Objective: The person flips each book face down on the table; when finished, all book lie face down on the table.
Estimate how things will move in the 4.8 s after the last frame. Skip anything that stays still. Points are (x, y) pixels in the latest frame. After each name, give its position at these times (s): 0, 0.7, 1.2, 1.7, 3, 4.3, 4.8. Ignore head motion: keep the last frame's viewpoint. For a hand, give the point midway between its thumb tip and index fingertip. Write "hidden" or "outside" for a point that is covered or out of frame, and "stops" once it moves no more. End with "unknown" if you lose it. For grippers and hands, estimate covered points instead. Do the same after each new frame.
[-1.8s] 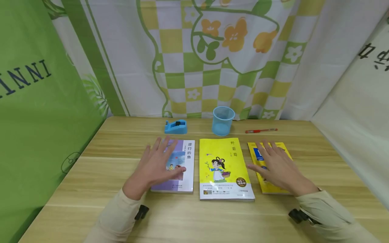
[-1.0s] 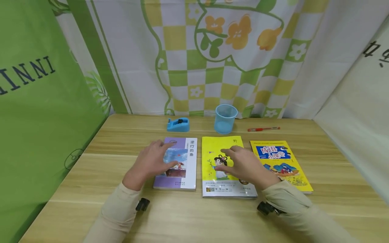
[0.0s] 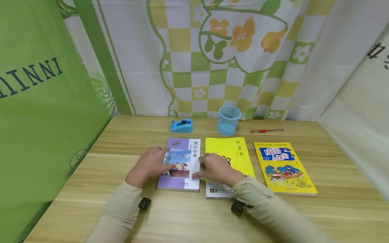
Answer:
purple book: (181, 163) (181, 163) (181, 163) (181, 163) (180, 161) (176, 157) (178, 157)
left hand: (176, 157) (174, 161) (175, 162) (175, 162) (176, 160) (174, 148) (179, 147)
right hand: (199, 173) (197, 172) (198, 173) (197, 172) (196, 172) (188, 170) (186, 176)

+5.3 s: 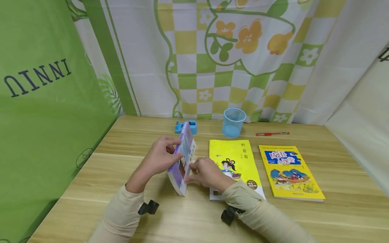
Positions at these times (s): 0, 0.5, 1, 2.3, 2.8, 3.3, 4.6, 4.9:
right hand: (189, 174) (187, 155) (186, 147) (189, 148) (191, 148) (191, 147) (189, 147) (193, 147)

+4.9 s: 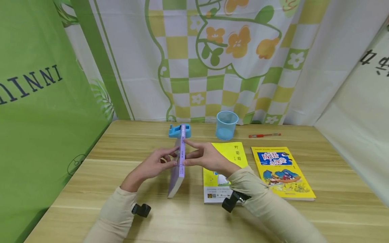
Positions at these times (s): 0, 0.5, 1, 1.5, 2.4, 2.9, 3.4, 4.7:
purple book: (178, 163) (180, 164) (175, 167) stops
left hand: (181, 154) (185, 160) (182, 165) (182, 170) (181, 171) (181, 171) (181, 171) (194, 164)
right hand: (186, 150) (194, 156) (193, 163) (194, 168) (194, 169) (195, 178) (194, 174) (235, 163)

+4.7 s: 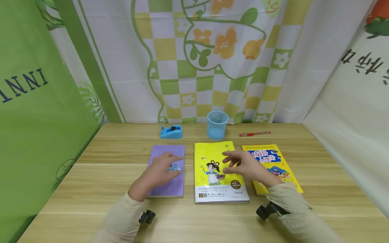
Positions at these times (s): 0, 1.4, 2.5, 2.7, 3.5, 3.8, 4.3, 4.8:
left hand: (185, 165) (202, 167) (203, 173) (203, 173) (202, 172) (202, 173) (203, 169) (201, 160)
right hand: (225, 162) (240, 165) (239, 170) (238, 170) (238, 171) (238, 171) (238, 170) (234, 172)

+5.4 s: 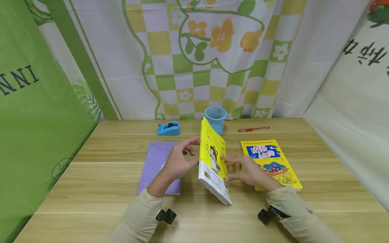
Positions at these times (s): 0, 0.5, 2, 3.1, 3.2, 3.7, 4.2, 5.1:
yellow book with white bottom band: (214, 161) (215, 162) (216, 162) (216, 164) (216, 164) (217, 164) (220, 164) (225, 165)
left hand: (204, 148) (209, 150) (215, 152) (217, 153) (217, 153) (218, 154) (219, 161) (221, 172)
right hand: (225, 167) (222, 163) (220, 160) (220, 159) (220, 159) (221, 158) (228, 152) (236, 150)

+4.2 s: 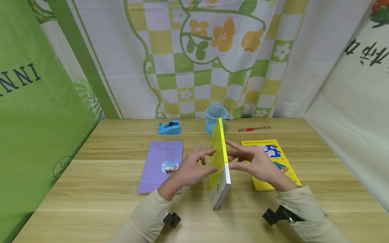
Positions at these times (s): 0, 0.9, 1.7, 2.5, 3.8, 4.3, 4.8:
yellow book with white bottom band: (220, 163) (226, 165) (229, 166) (233, 166) (236, 168) (232, 168) (222, 166)
left hand: (219, 160) (221, 171) (223, 171) (224, 172) (221, 176) (218, 176) (209, 173)
right hand: (228, 152) (237, 150) (242, 151) (251, 155) (259, 164) (255, 165) (246, 165)

